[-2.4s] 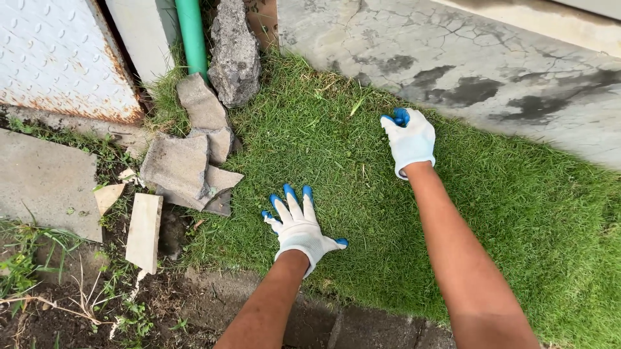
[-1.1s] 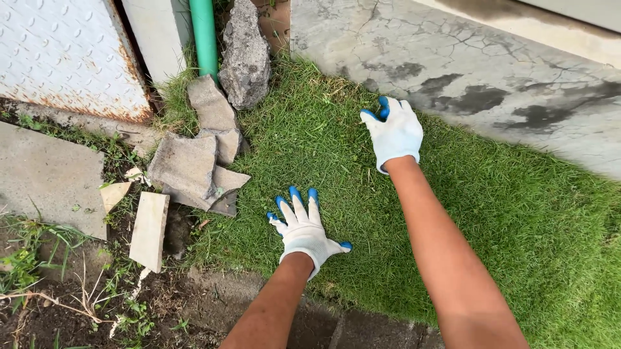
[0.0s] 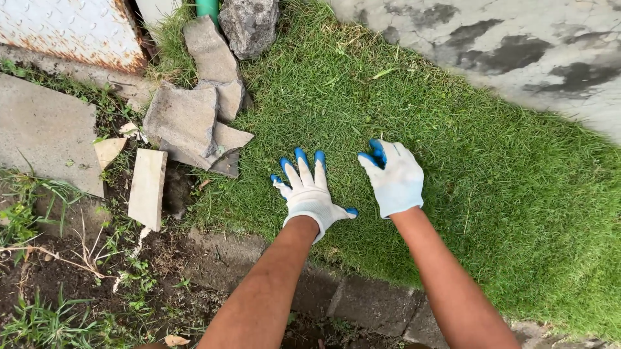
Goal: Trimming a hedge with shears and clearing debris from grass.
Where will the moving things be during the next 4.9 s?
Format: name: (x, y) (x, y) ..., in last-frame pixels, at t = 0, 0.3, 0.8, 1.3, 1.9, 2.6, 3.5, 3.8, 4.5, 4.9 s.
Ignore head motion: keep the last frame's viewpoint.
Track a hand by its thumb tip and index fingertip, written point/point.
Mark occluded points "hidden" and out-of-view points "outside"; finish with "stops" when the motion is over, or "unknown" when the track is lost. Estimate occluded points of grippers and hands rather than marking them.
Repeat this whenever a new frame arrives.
left hand: (355, 218)/(316, 152) (355, 218)/(317, 150) (301, 228)/(273, 162) (299, 232)/(272, 165) (299, 232)/(274, 165) (297, 234)/(275, 169) (297, 233)/(276, 167) (298, 234)/(276, 167) (297, 234)/(276, 167) (297, 233)/(279, 171)
right hand: (361, 159)/(377, 146) (372, 155)/(372, 156) (351, 144)/(356, 144) (336, 185)/(343, 180) (315, 146)/(319, 145) (276, 163)/(283, 153) (284, 157)/(296, 151) (286, 154)/(294, 152) (308, 136)/(314, 135) (262, 157)/(271, 142)

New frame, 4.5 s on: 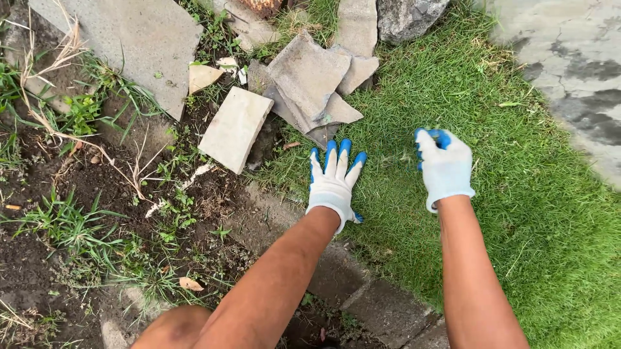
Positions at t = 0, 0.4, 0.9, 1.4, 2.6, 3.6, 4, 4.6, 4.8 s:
left hand: (358, 225)/(361, 156) (356, 225)/(359, 160) (357, 224)/(362, 156) (358, 226)/(364, 157) outside/(365, 287) (348, 330)/(330, 273) (342, 250)/(333, 201) (316, 200)/(323, 184) (319, 199)/(324, 184)
right hand: (413, 138)/(415, 139) (355, 142)/(370, 131) (374, 137)/(385, 133) (413, 124)/(415, 126) (379, 178)/(385, 179) (366, 167)/(379, 156) (374, 173)/(376, 175) (356, 213)/(365, 211) (353, 211)/(363, 203)

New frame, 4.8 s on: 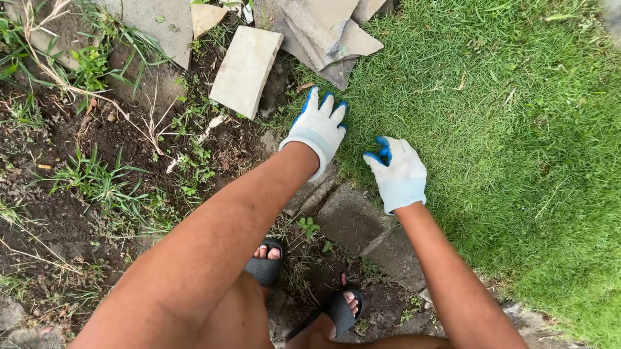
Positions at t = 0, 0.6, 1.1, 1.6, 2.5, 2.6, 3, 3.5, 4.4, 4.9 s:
right hand: (369, 153)/(380, 145) (387, 144)/(391, 146) (370, 157)/(378, 156) (364, 158)/(375, 152) (409, 129)/(431, 115) (381, 147)/(389, 144) (349, 153)/(357, 146) (347, 153)/(357, 147) (371, 156)/(372, 158) (355, 161)/(359, 149)

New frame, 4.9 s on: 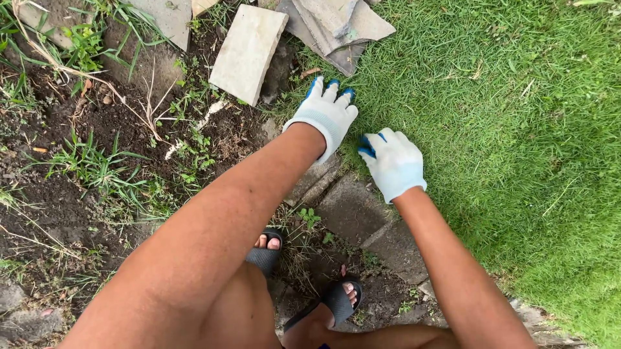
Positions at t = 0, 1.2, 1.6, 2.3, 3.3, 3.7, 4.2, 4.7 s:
left hand: (340, 127)/(350, 109) (333, 136)/(347, 111) (338, 170)/(323, 156) (370, 128)/(373, 109) (351, 140)/(364, 114) (353, 146)/(365, 115) (357, 148)/(362, 118) (359, 148)/(364, 117)
right hand: (361, 151)/(366, 140) (364, 176)/(361, 182) (359, 183)/(355, 188) (377, 176)/(368, 177) (346, 163)/(338, 179) (414, 184)/(394, 178) (385, 188)/(368, 204) (398, 213)/(388, 222)

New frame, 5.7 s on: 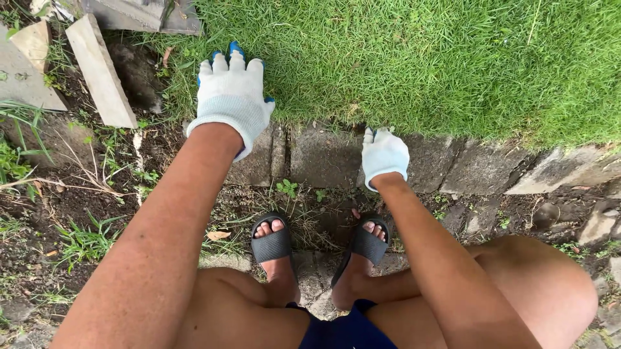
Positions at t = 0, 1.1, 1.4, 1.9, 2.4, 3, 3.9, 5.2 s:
right hand: (369, 129)/(378, 142) (366, 127)/(375, 127) (373, 121)/(375, 129) (386, 128)/(387, 132) (370, 134)/(377, 134) (369, 140)/(368, 145) (363, 147)/(365, 153) (288, 134)/(292, 138)

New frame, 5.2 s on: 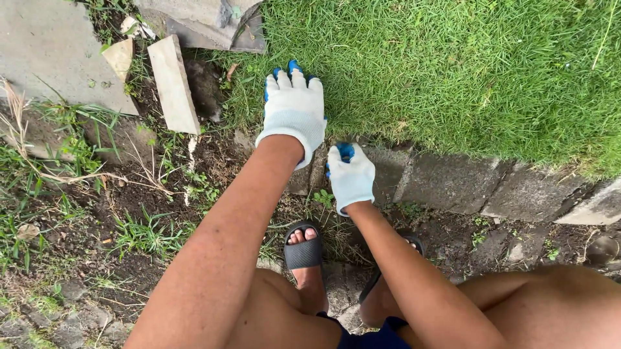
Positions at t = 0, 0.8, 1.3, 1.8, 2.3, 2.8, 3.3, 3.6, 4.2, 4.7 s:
left hand: (322, 119)/(307, 82) (309, 134)/(304, 116) (337, 141)/(332, 135) (344, 127)/(336, 124) (348, 134)/(334, 123) (346, 133)/(335, 121) (365, 96)/(342, 56) (364, 116)/(350, 36) stops
right hand: (333, 147)/(336, 151) (340, 132)/(337, 141) (431, 120)/(445, 118) (425, 128)/(433, 138) (422, 103)/(430, 115) (401, 91)/(417, 77) (403, 129)/(413, 107) (439, 115)/(436, 119) (425, 72)/(436, 68) (424, 74)/(435, 72)

